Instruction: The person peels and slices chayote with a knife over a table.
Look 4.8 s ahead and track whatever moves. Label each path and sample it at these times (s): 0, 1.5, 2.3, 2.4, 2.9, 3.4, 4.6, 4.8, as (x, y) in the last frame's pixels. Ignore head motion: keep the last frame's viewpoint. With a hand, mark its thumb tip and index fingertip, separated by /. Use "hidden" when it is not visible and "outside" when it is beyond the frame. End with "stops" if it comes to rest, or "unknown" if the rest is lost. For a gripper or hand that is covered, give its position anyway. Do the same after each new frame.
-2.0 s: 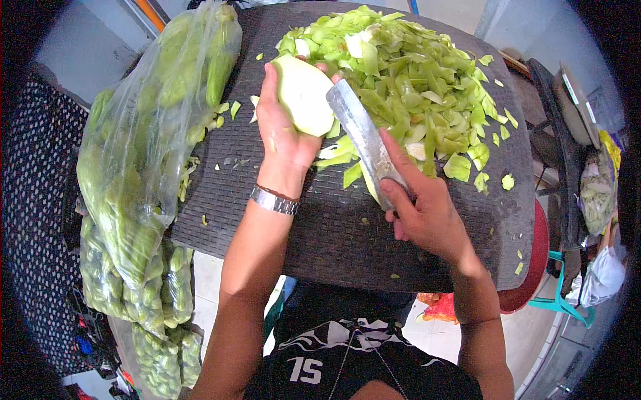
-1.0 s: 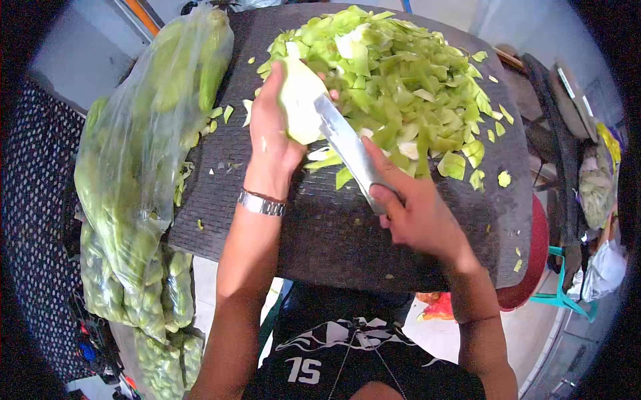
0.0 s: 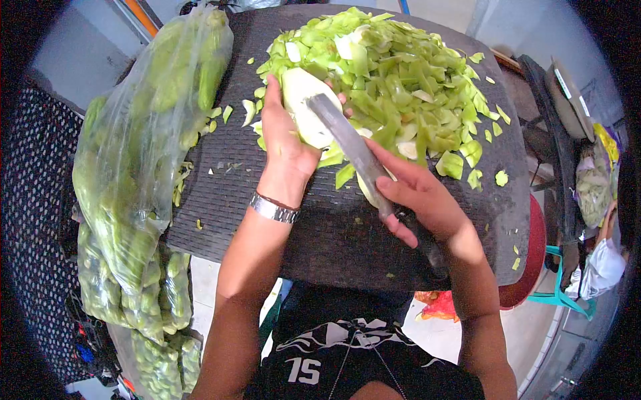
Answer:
kitchen knife with black handle: (361, 163) (355, 158) (395, 122) (406, 127) (439, 97) (416, 119) (494, 100) (468, 143)
peeled chayote half: (309, 106) (301, 114) (316, 117) (329, 119) (373, 142) (552, 231) hidden hidden
peeled chayote half: (369, 188) (369, 188) (369, 188) (369, 188) (369, 188) (369, 188) (429, 128) (376, 96)
left hand: (271, 79)/(316, 72) (241, 99)/(288, 76) (286, 85)/(307, 80) (304, 83)/(324, 82) (375, 116)/(386, 118) (568, 233)/(560, 232) (400, 120)/(411, 105) (324, 78)/(371, 75)
right hand: (382, 180)/(367, 147) (375, 185)/(401, 185) (411, 169)/(412, 179) (410, 160)/(418, 165) (430, 137)/(448, 144) (422, 144)/(440, 150) (485, 122)/(480, 124) (464, 166)/(472, 126)

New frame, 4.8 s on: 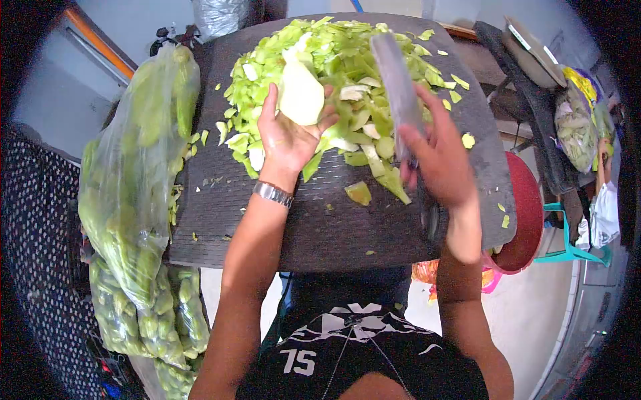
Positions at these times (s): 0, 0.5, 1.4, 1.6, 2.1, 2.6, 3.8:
kitchen knife with black handle: (403, 110) (347, 185) (350, 184) (352, 173) (352, 185) (354, 191) (337, 177)
peeled chayote half: (301, 92) (295, 101) (301, 108) (317, 114) (318, 115) (313, 112) (311, 114)
left hand: (269, 89)/(310, 76) (254, 89)/(299, 69) (271, 86)/(313, 74) (288, 88)/(332, 78) (287, 91)/(321, 78) (276, 92)/(306, 73) (269, 96)/(313, 81)
right hand: (402, 131)/(406, 94) (355, 215)/(362, 166) (361, 210)/(363, 162) (359, 201)/(365, 152) (356, 214)/(364, 166) (361, 221)/(369, 173) (359, 214)/(361, 177)

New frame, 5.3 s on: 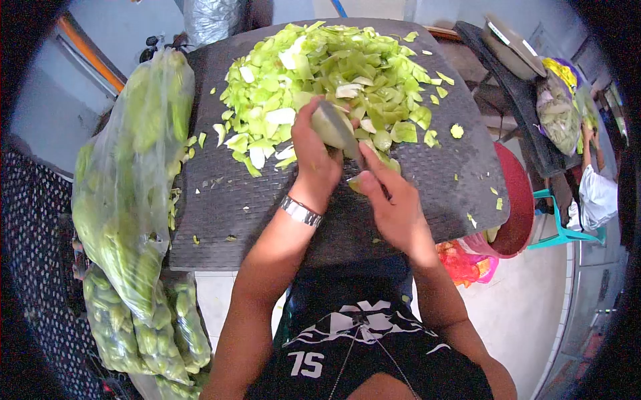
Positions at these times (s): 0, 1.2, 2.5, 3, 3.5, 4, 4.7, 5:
kitchen knife with black handle: (346, 138) (381, 91) (388, 97) (389, 97) (386, 95) stops
peeled chayote half: (327, 123) (310, 73) hidden hidden hidden hidden hidden hidden
whole green chayote: hidden hidden hidden hidden hidden hidden (205, 90) (257, 135)
left hand: (309, 101)/(327, 95) (322, 72)/(304, 62) (155, 153)/(143, 144) (135, 178)/(129, 167) (175, 137)/(161, 141) (172, 119)/(176, 123) (192, 93)/(221, 101) (234, 122)/(263, 113)
right hand: (367, 175)/(368, 146) (387, 86)/(366, 95) (394, 84)/(366, 93) (396, 84)/(369, 95) (394, 86)/(368, 95) (391, 87)/(364, 94) stops

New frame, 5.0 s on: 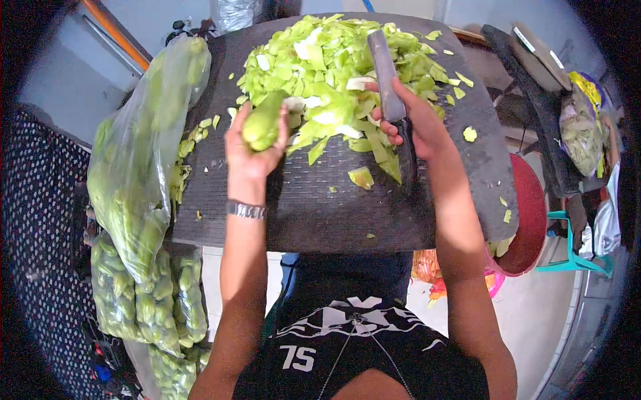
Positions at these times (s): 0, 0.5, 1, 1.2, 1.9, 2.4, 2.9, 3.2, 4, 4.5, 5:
kitchen knife with black handle: (389, 88) (322, 140) (363, 107) (354, 99) (356, 83) (320, 139) (328, 131) (362, 99) (327, 178) (319, 162) (334, 113)
whole green chayote: (264, 120) (333, 110) (318, 158) (299, 169) (324, 128) (328, 142) (326, 151) (306, 164) (309, 160) (299, 168) (315, 173)
left hand: (242, 106)/(272, 99) (337, 151)/(327, 128) (331, 179)/(320, 138) (303, 142)/(315, 148) (289, 128)/(325, 112) (298, 124)/(334, 136) (303, 134)/(329, 140) (264, 146)/(316, 150) (319, 207)/(313, 146) (313, 201)/(305, 149) (329, 209)/(318, 150)
right hand: (397, 79)/(369, 86) (333, 161)/(368, 133) (368, 120)/(398, 130) (376, 111)/(403, 134) (377, 97)/(397, 128) (334, 158)/(372, 138) (339, 151)/(375, 135) (380, 108)/(394, 114) (343, 190)/(365, 152) (333, 174)/(362, 156) (362, 139)/(362, 123)

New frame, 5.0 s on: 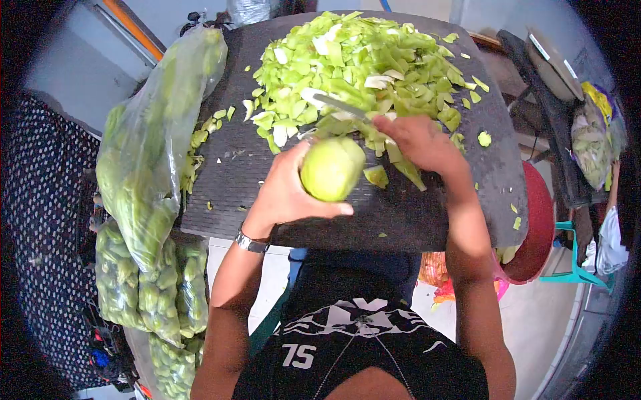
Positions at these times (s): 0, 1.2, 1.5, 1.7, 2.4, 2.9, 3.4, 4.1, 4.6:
kitchen knife with black handle: (353, 110) (312, 171) (326, 155) (338, 143) (376, 82) (327, 138) (326, 147) (357, 118) (316, 160)
whole green chayote: (332, 169) (324, 143) (322, 148) (320, 159) (327, 135) (330, 144) (331, 153) (325, 166) (319, 152)
left hand: (345, 206)/(335, 146) (349, 165)/(318, 125) (343, 176)/(316, 136) (335, 188)/(322, 148) (250, 127)/(318, 108) (299, 130)/(324, 125) (308, 134)/(332, 132) (307, 141)/(336, 143) (296, 134)/(321, 129)
right hand: (379, 137)/(379, 122) (324, 191)/(360, 165) (336, 174)/(370, 148) (347, 159)/(374, 139) (395, 99)/(415, 128) (341, 157)/(377, 149) (340, 164)/(373, 152) (366, 134)/(398, 128) (330, 177)/(365, 164)

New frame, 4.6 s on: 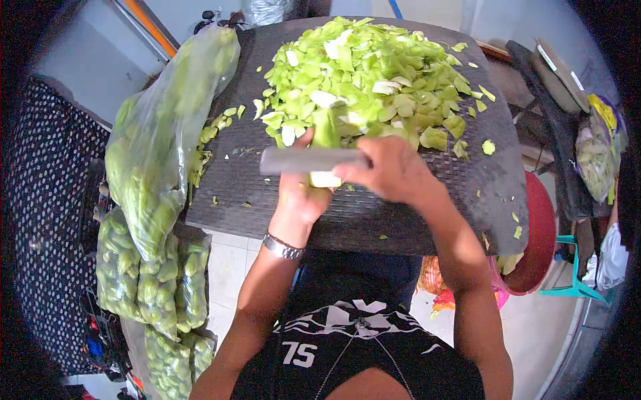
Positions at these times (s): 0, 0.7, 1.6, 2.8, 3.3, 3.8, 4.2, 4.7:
kitchen knife with black handle: (322, 160) (332, 146) (311, 163) (316, 166) (356, 113) (365, 110) (368, 92) (309, 178)
whole green chayote: (325, 152) (331, 158) (321, 145) (326, 143) (322, 161) (324, 151) (320, 148) (321, 139)
left hand: (304, 134)/(329, 130) (308, 140)/(329, 140) (302, 122)/(324, 120) (299, 129)/(323, 123) (301, 133)/(338, 136) (303, 126)/(330, 126) (301, 125)/(323, 125) (298, 117)/(330, 113)
right hand: (334, 177)/(370, 166) (343, 170)/(372, 156) (323, 186)/(360, 173) (333, 183)/(365, 167) (371, 139)/(389, 131) (381, 104)/(389, 158) (384, 126)/(383, 146) (326, 200)/(359, 166)

